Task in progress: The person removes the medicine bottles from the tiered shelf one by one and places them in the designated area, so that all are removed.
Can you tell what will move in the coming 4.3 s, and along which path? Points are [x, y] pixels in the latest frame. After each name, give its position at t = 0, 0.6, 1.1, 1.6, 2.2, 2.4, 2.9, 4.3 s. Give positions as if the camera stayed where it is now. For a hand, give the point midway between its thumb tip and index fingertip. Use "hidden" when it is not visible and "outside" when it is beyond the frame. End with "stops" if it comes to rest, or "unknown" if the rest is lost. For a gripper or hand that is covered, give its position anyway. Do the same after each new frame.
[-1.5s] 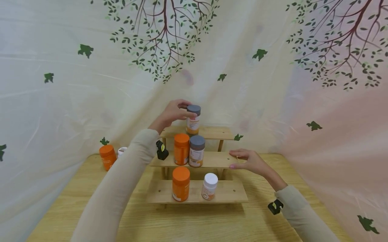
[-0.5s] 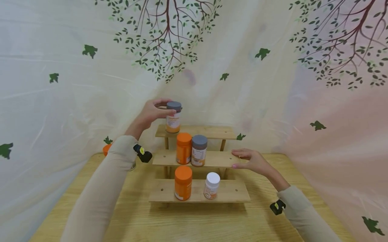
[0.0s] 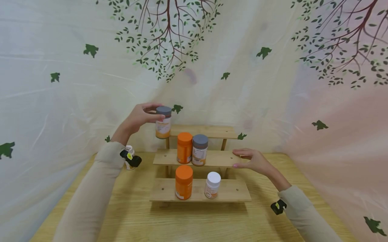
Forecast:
grey-capped medicine bottle: [163, 122] [150, 129] [142, 138] [142, 145] [142, 149] [143, 150] [145, 154] [144, 158]
left hand: [164, 112] [151, 119] [143, 127] [143, 135] [144, 141] [145, 144] [147, 147] [146, 151]

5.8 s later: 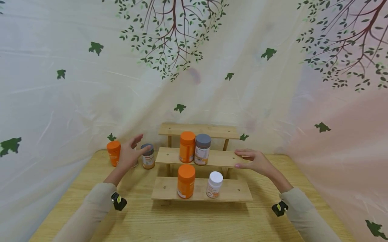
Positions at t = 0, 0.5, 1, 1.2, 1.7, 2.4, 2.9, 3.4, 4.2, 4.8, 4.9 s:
orange medicine bottle: [187, 147] [187, 147] [187, 147] [187, 147] [187, 147] [187, 147] [187, 147] [187, 147] [185, 147] [175, 146] [173, 147]
left hand: [148, 140] [157, 135] [172, 139] [176, 141] [182, 142] [186, 144] [187, 145] [187, 146] [185, 146] [174, 145] [173, 145]

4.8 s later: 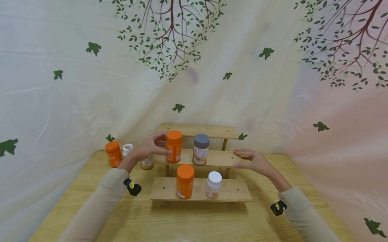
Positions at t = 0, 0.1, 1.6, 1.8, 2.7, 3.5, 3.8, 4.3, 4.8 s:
orange medicine bottle: [174, 147] [172, 147] [137, 146] [131, 147] [116, 154] [108, 163] [107, 165] stops
left hand: [173, 145] [171, 145] [135, 145] [131, 147] [116, 154] [108, 162] [107, 163] stops

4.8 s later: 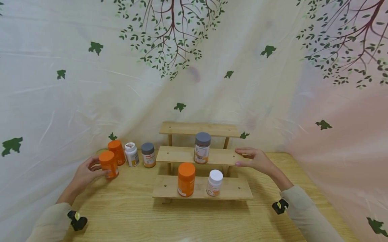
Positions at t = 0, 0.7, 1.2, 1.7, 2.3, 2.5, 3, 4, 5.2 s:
left hand: [108, 163] [108, 164] [109, 165] [109, 165] [107, 159] [106, 153] [113, 141] [161, 138] [194, 141]

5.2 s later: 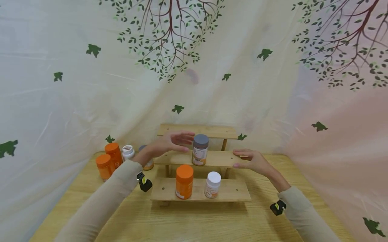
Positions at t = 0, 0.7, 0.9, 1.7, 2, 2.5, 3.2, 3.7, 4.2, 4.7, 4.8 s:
grey-capped medicine bottle: [200, 150] [200, 150] [200, 150] [200, 150] [200, 150] [198, 151] [188, 150] [174, 147] [163, 146] [151, 145] [148, 145]
left hand: [192, 143] [199, 143] [199, 144] [199, 147] [200, 148] [198, 148] [188, 146] [174, 143] [163, 142] [150, 141] [148, 141]

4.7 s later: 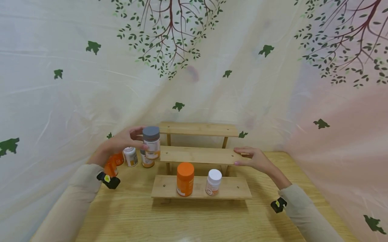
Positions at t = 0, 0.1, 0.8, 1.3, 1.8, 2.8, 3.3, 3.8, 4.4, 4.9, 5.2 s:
grey-capped medicine bottle: [152, 143] [149, 143] [136, 146] [130, 150] [128, 155] [128, 162] [128, 163] [127, 164] stops
left hand: [151, 139] [149, 138] [136, 143] [129, 148] [127, 152] [128, 158] [127, 160] [127, 161] stops

